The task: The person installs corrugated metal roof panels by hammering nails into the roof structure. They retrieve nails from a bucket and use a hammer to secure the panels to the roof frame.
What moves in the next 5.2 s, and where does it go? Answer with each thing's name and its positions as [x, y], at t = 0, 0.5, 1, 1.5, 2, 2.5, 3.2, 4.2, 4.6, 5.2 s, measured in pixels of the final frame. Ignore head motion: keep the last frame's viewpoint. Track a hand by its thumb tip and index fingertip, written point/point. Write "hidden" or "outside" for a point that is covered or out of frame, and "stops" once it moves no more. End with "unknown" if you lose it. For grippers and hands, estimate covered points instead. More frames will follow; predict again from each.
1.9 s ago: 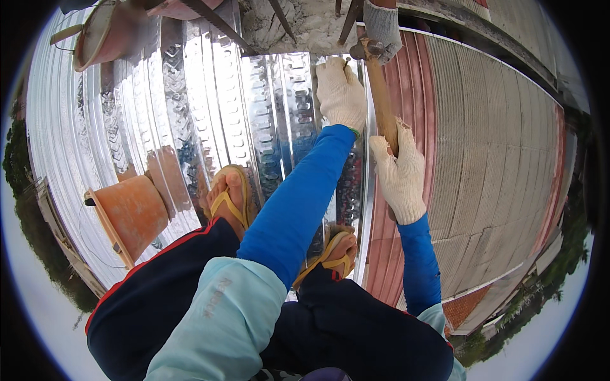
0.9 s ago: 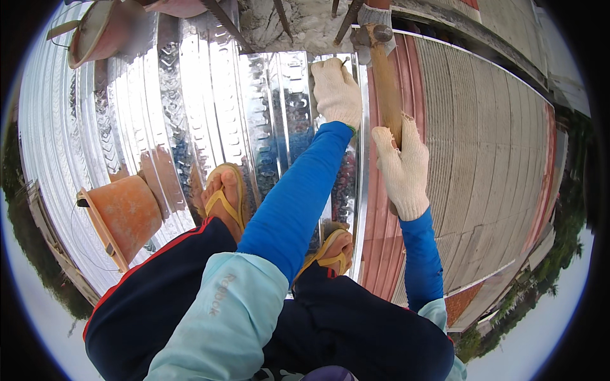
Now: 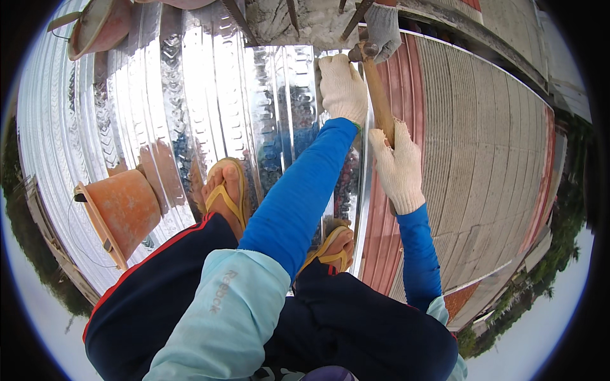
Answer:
wooden-handled ball-peen hammer: [380, 105] [383, 107] [380, 105] [399, 96] [451, 105] [393, 98] [408, 98] [396, 134] [395, 141] [385, 147]
left hand: [351, 64]/[347, 63] [357, 63]/[352, 60] [353, 63]/[349, 62] [348, 63]/[345, 62] [355, 61]/[351, 61] [357, 61]/[352, 61] [354, 64]/[349, 62] [355, 60]/[348, 64] [353, 65]/[347, 63] [351, 50]/[339, 47]
right hand: [373, 132]/[383, 124] [375, 133]/[385, 124] [374, 131]/[387, 120] [384, 128]/[395, 122] [408, 142]/[421, 129] [382, 126]/[396, 126] [384, 134]/[398, 136] [381, 152]/[382, 162] [379, 156]/[382, 170] [371, 159]/[370, 172]

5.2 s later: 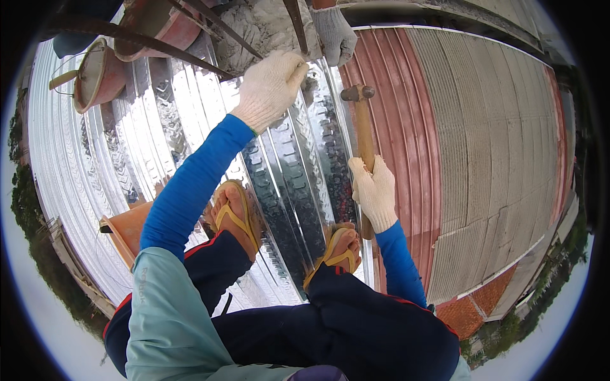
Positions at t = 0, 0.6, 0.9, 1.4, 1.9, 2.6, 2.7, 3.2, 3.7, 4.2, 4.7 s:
wooden-handled ball-peen hammer: [365, 143] [334, 136] [309, 130] [327, 115] [338, 129] [339, 122] [332, 119] [316, 122] [350, 142] [374, 177] [379, 178]
small metal nail: hidden hidden hidden hidden hidden [129, 221] [124, 228] [119, 243] [113, 245] [94, 250] hidden
small metal nail: hidden hidden hidden hidden hidden hidden hidden [152, 211] [168, 202] [200, 187] hidden
left hand: [303, 61]/[295, 62] [157, 197]/[161, 191] [203, 176]/[206, 170] [125, 240]/[127, 233] [153, 221]/[157, 211] [140, 223]/[141, 219] [134, 229]/[138, 226] [120, 248]/[126, 234] [95, 266]/[102, 245] [89, 213]/[122, 198] [193, 163]/[223, 138]
right hand: [352, 157]/[357, 169] [329, 155]/[341, 162] [314, 153]/[331, 153] [340, 132]/[358, 122] [347, 154]/[365, 149] [351, 147]/[365, 140] [346, 144]/[361, 138] [331, 144]/[346, 138] [359, 171]/[375, 162] [366, 203]/[376, 202] [366, 201]/[371, 202]

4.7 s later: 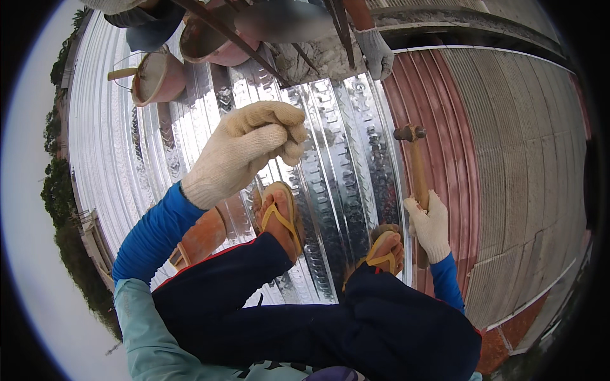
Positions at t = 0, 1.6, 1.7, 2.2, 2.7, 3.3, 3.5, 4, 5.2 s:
wooden-handled ball-peen hammer: [419, 181] [419, 168] [418, 167] [390, 120] [396, 106] [390, 112] [392, 102] [395, 101] [397, 109]
small metal nail: hidden [366, 87] [367, 87] [360, 88] [360, 89] [350, 89] stops
left hand: [278, 130]/[300, 118] [356, 83]/[351, 80] [357, 84]/[353, 81] [364, 85]/[355, 85] [365, 85]/[356, 84] [354, 85]/[351, 78] [346, 87]/[341, 75] [344, 86]/[341, 72] [344, 81]/[341, 69]
right hand: [408, 201]/[413, 204] [406, 188]/[413, 190] [405, 186]/[414, 188] [383, 142]/[396, 133] [384, 133]/[400, 122] [386, 132]/[402, 125] [385, 128]/[402, 117] [388, 133]/[403, 121] [397, 132]/[412, 127]

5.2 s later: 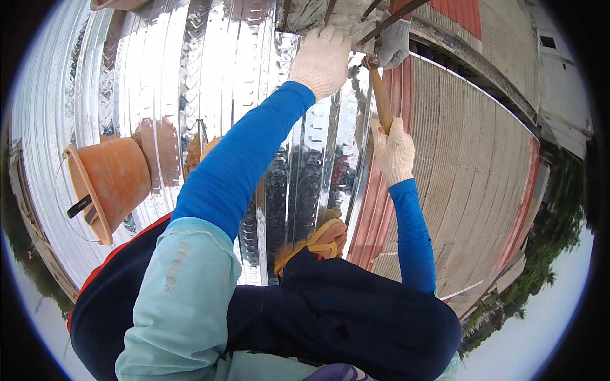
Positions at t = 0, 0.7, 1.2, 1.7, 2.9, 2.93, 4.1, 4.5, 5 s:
wooden-handled ball-peen hammer: [383, 105] [431, 106] [450, 117] [408, 107] [426, 115] [430, 119] [416, 104] [410, 100] [390, 102]
right hand: [375, 127]/[389, 128] [395, 132]/[401, 129] [393, 131]/[397, 133] [386, 129]/[394, 129] [384, 132]/[388, 137] [389, 132]/[392, 136] [383, 118]/[391, 127] [379, 118]/[387, 130] [376, 119]/[388, 131]

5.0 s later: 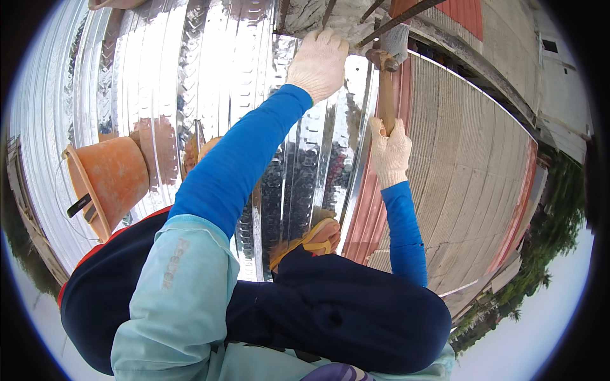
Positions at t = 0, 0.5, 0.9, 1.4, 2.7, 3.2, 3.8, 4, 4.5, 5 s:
wooden-handled ball-peen hammer: [386, 103] [365, 172] [371, 182] [381, 144] [370, 136] [389, 161] [357, 220] [350, 222] [344, 232] [298, 322]
left hand: [340, 62]/[343, 48] [336, 74]/[346, 48] [292, 85]/[257, 58] [290, 78]/[257, 70] [303, 89]/[261, 54] [311, 127]/[327, 117] [310, 127]/[330, 123] [309, 128]/[329, 123] [303, 123]/[330, 119] [299, 126]/[327, 121]
right hand: [372, 120]/[383, 131] [350, 182]/[353, 190] [352, 188]/[354, 194] [366, 152]/[369, 152] [357, 138]/[360, 146] [371, 178]/[379, 181] [345, 228]/[347, 231] [338, 229]/[341, 233] [334, 239]/[336, 245] [307, 314]/[303, 314]

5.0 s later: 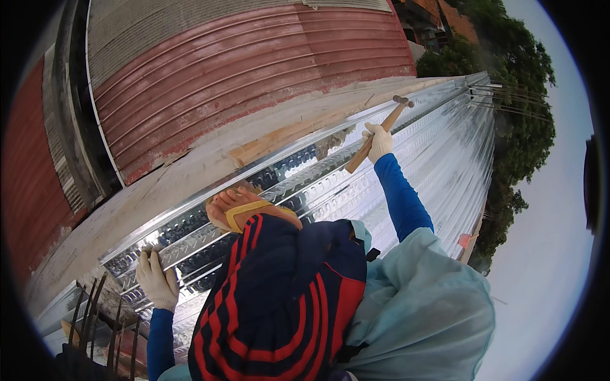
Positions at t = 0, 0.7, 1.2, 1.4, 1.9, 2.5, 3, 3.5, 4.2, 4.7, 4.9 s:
wooden-handled ball-peen hammer: [381, 131] [376, 127] [383, 119] [388, 107] [380, 88] [378, 81] [281, 82] [153, 193] [158, 213] [152, 216] [153, 226]
small metal nail: hidden hidden hidden hidden hidden hidden hidden [214, 313] [229, 339] [241, 357] [295, 374]
left hand: [169, 270]/[151, 252] [168, 271]/[152, 253] [169, 271]/[153, 253] [169, 272]/[152, 254] [169, 276]/[151, 257] [176, 272]/[156, 254] [203, 308]/[194, 301] [275, 307]/[274, 301] [209, 295]/[215, 295] [248, 350]/[249, 350] [297, 368]/[295, 368]
right hand: [367, 123]/[370, 125] [370, 118]/[370, 121] [373, 116]/[376, 116] [379, 107]/[380, 108] [372, 91]/[377, 90] [377, 85]/[381, 85] [286, 102]/[285, 96] [161, 185]/[154, 192] [165, 209]/[157, 208] [164, 214]/[157, 211] [161, 220]/[154, 219]

